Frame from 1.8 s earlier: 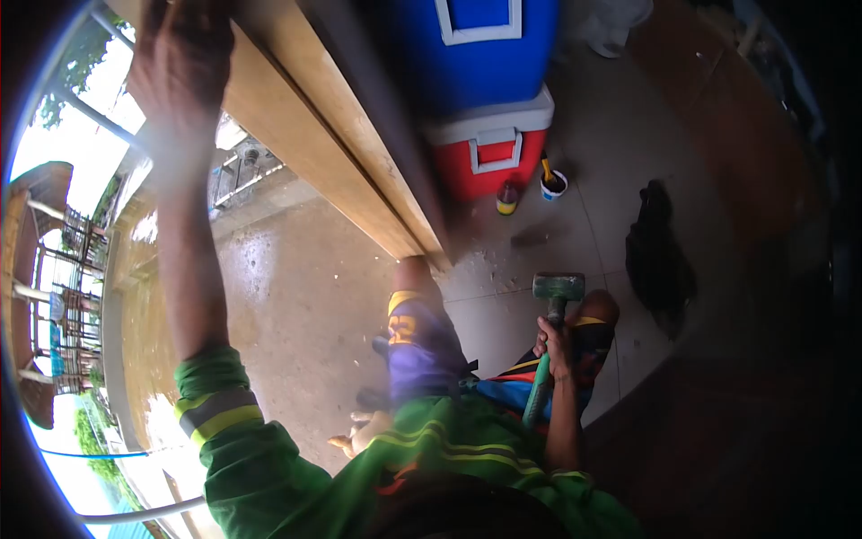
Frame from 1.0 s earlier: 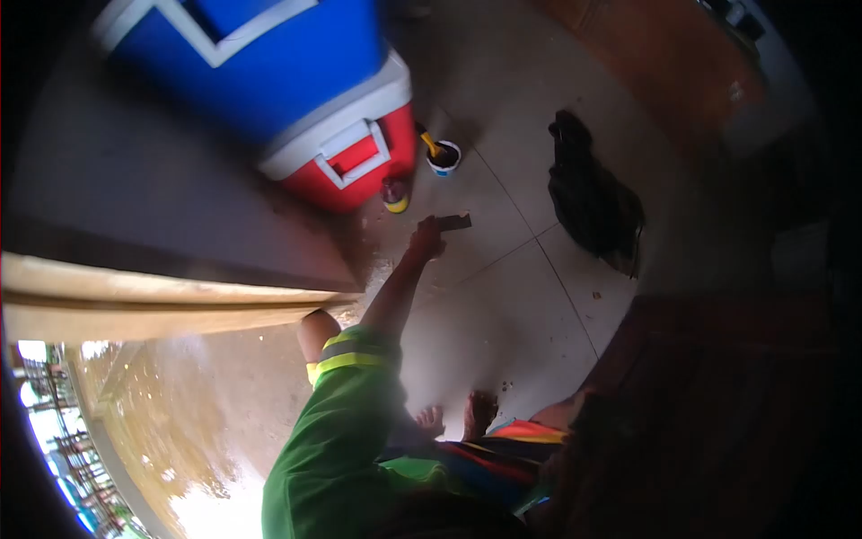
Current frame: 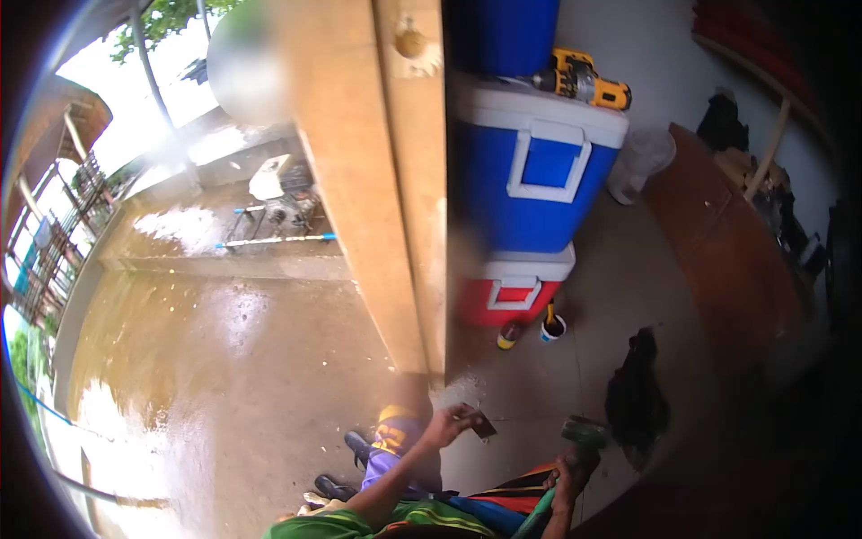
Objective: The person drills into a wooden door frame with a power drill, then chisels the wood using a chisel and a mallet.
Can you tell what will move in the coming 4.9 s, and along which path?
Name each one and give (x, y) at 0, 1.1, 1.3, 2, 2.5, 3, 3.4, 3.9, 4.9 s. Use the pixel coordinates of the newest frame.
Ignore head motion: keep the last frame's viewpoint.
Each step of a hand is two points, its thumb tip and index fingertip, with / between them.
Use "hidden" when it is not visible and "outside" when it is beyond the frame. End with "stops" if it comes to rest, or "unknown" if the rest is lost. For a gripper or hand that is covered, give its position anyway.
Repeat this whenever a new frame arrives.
green-handled mallet: (571, 461) (602, 394) (626, 402) (787, 297) hidden hidden hidden hidden hidden
flat metal chisel blade: (480, 423) (330, 52) (247, 111) outside outside outside (425, 1) outside (426, 2)
left hand: (474, 422)/(475, 416) (314, 35)/outside (189, 76)/(279, 17) outside outside outside outside outside outside
right hand: (563, 457)/(564, 463) (587, 411)/(593, 389) (597, 415)/(614, 379) (777, 339)/(803, 220) unknown

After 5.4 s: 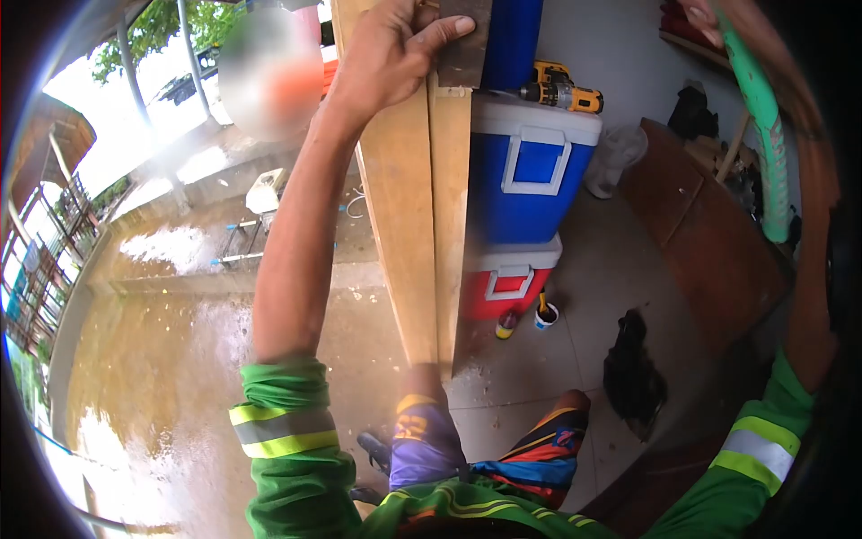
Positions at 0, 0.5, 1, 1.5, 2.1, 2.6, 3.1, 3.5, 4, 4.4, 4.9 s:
green-handled mallet: (741, 65) (705, 80) (710, 74) (722, 82) (707, 80) (710, 99) (579, 364) (568, 391) (575, 409) (579, 417) (584, 422)
flat metal chisel blade: (463, 40) (462, 42) (463, 43) (464, 45) (462, 49) (462, 45) (558, 300) (554, 361) (549, 404) (552, 411) (555, 414)
left hand: (466, 20)/(456, 16) (472, 17)/(467, 9) (463, 27)/(448, 29) (460, 31)/(447, 29) (465, 32)/(460, 18) (461, 38)/(453, 28) (558, 323)/(563, 308) (445, 104)/(464, 75) (479, 227)/(495, 213) (434, 113)/(453, 100) (540, 190)/(541, 148)

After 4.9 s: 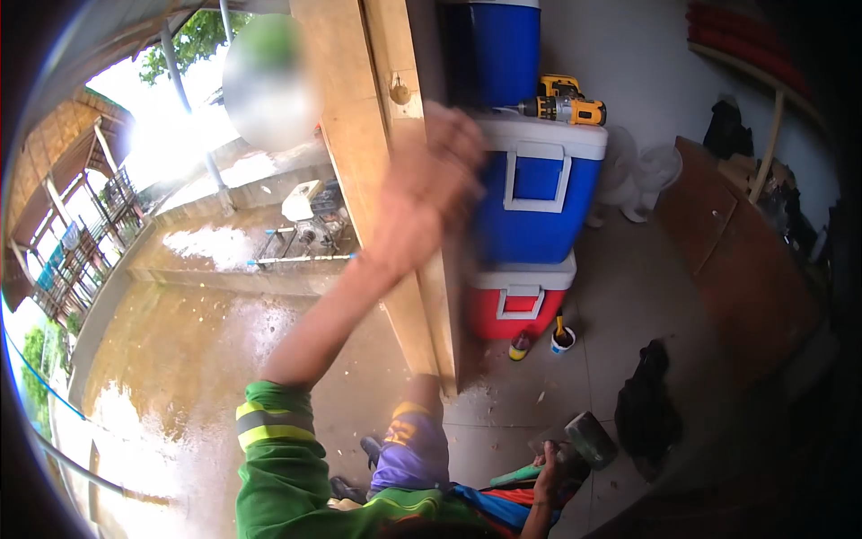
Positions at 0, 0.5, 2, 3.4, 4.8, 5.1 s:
green-handled mallet: (572, 453) (552, 430) (613, 304) (684, 19) outside outside
flat metal chisel blade: (543, 441) (523, 426) (394, 36) (397, 24) (398, 35) (402, 36)
left hand: (482, 200)/(483, 158) (461, 172)/(446, 117) (389, 49)/(372, 36) (389, 42)/(374, 27) (392, 43)/(377, 13) (393, 45)/(380, 15)
right hand: (550, 443)/(554, 441) (529, 426)/(531, 438) (599, 333)/(633, 272) outside unknown

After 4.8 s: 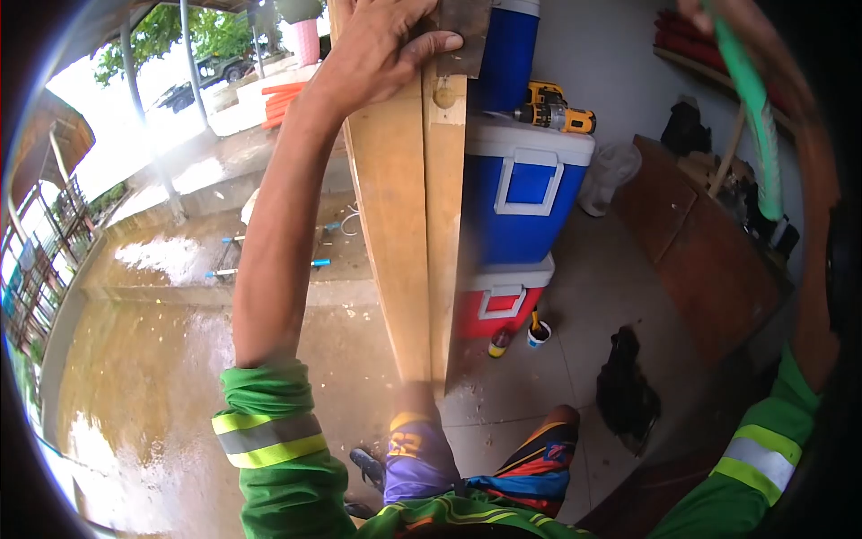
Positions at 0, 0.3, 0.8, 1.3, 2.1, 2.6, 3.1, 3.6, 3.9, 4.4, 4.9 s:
green-handled mallet: (738, 65) (738, 69) (748, 70) (708, 65) (675, 75) (707, 89) (665, 97) (568, 397) (584, 407) (569, 407) (543, 416)
flat metal chisel blade: (462, 34) (463, 36) (468, 38) (469, 41) (451, 50) (466, 53) (470, 121) (529, 392) (552, 401) (524, 405) (488, 385)
left hand: (457, 41)/(438, 5) (454, 43)/(440, 7) (457, 46)/(432, 24) (458, 52)/(430, 32) (450, 70)/(423, 49) (457, 70)/(430, 36) (450, 139)/(448, 106) (517, 396)/(521, 385) (492, 124)/(458, 60) (513, 428)/(502, 397) (483, 389)/(494, 391)

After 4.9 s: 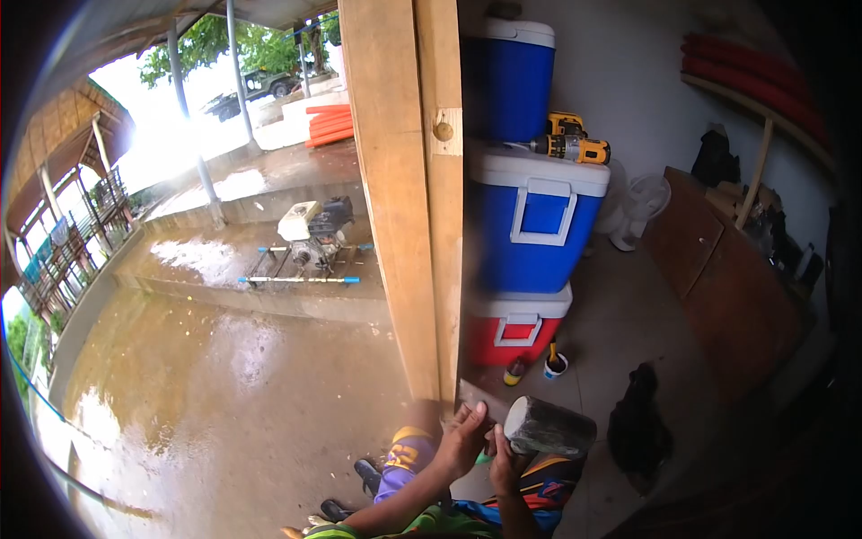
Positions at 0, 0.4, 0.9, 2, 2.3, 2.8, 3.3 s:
green-handled mallet: (533, 439) (565, 405) (569, 401) (581, 321) (585, 268) (588, 252) (591, 241)
flat metal chisel blade: (482, 403) (516, 358) (514, 224) (505, 136) (504, 135) (515, 139) (507, 136)
left hand: (476, 406)/(487, 409) (472, 371)/(438, 330) (537, 250)/(556, 226) (542, 143)/(532, 126) (549, 128)/(535, 127) (555, 126)/(539, 130) (545, 132)/(531, 129)
right hand: (500, 426)/(498, 430) (532, 384)/(529, 395) (537, 382)/(548, 370) (575, 338)/(563, 319) (589, 286)/(560, 274) (588, 269)/(554, 264) (603, 261)/(574, 262)

